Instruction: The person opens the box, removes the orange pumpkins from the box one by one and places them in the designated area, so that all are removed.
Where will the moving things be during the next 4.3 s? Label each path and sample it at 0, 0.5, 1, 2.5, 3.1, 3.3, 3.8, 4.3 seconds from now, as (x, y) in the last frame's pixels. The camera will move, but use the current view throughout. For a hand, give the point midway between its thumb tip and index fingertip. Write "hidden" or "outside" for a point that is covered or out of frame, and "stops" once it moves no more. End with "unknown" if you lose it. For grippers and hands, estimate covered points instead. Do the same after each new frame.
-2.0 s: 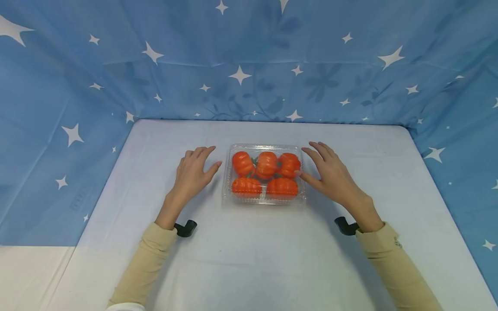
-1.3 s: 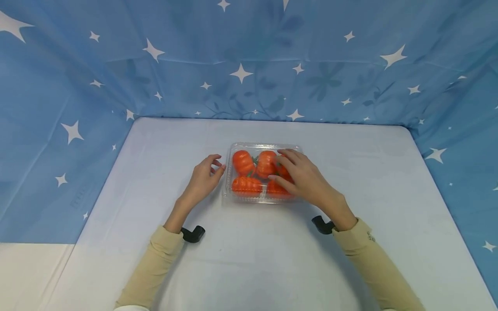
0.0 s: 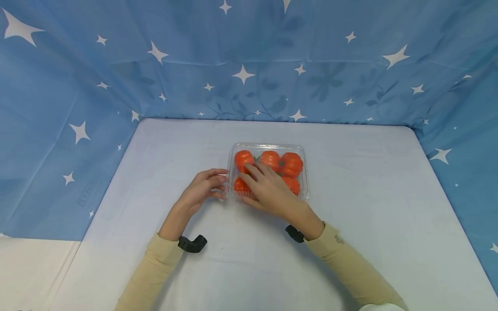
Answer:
right hand: (243, 187) (243, 188) (242, 189) (254, 187) (271, 189) (275, 189) (285, 191) (299, 186)

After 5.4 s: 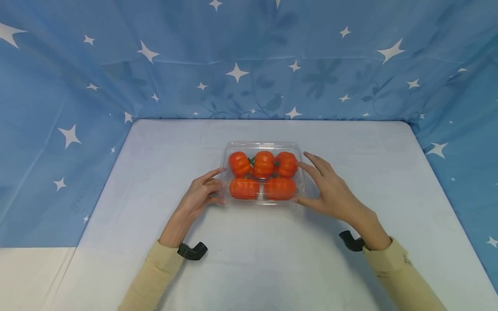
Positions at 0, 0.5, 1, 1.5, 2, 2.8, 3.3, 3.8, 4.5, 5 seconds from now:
small orange pumpkin: (286, 164) (286, 164) (286, 164) (286, 164) (286, 164) (286, 164) (286, 164) (286, 164) (274, 177) (274, 176)
right hand: (300, 183) (304, 156) (305, 128) (300, 125) (296, 126) (293, 135) (297, 146) (296, 159) (283, 177) (284, 178)

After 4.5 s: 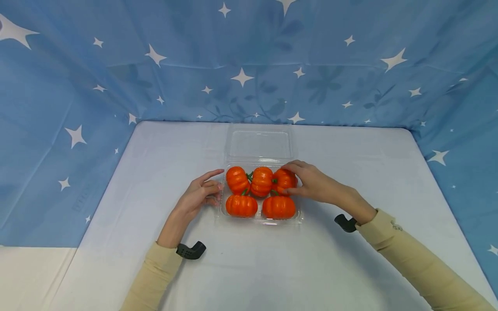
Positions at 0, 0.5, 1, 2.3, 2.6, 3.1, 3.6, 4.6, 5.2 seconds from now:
small orange pumpkin: (285, 181) (285, 180) (284, 180) (293, 175) (294, 174) (304, 163) (317, 157) (319, 152) (320, 153)
right hand: (287, 181) (288, 181) (289, 182) (301, 177) (302, 176) (313, 163) (325, 157) (329, 153) (333, 155)

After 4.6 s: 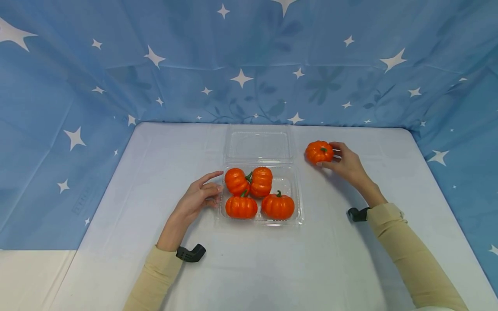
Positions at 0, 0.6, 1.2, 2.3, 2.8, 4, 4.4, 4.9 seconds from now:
right hand: (329, 153) (332, 156) (331, 163) (295, 186) (286, 199) (278, 209) (279, 208) (284, 202)

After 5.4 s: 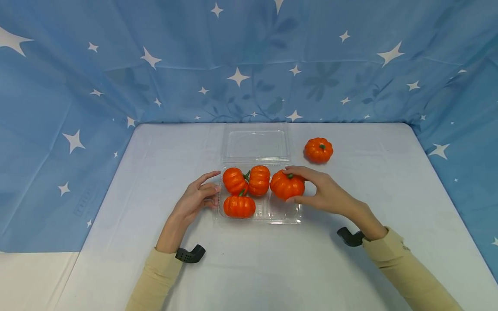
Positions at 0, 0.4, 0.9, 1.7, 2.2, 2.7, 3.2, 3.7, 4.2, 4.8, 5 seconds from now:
small orange pumpkin: (287, 185) (299, 178) (313, 175) (336, 171) (346, 166) (347, 157) (347, 153) stops
right hand: (291, 188) (304, 182) (317, 177) (343, 172) (351, 166) (352, 157) (351, 153) (350, 152) (347, 152) (344, 148) (340, 148)

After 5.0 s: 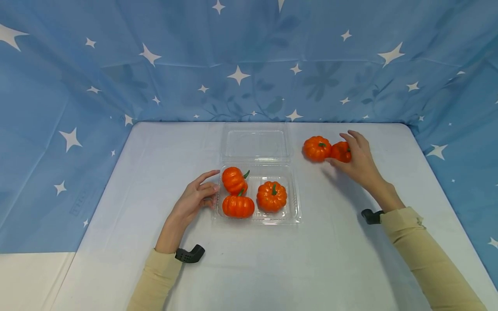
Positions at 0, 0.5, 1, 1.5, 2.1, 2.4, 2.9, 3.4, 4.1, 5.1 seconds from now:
small orange pumpkin: (272, 197) (272, 197) (272, 197) (272, 197) (272, 197) (272, 197) (270, 197) (271, 197) (274, 190) (295, 175)
right hand: (340, 148) (323, 153) (307, 162) (294, 176) (281, 192) (276, 198) (274, 198) (275, 199) (279, 192) (302, 177)

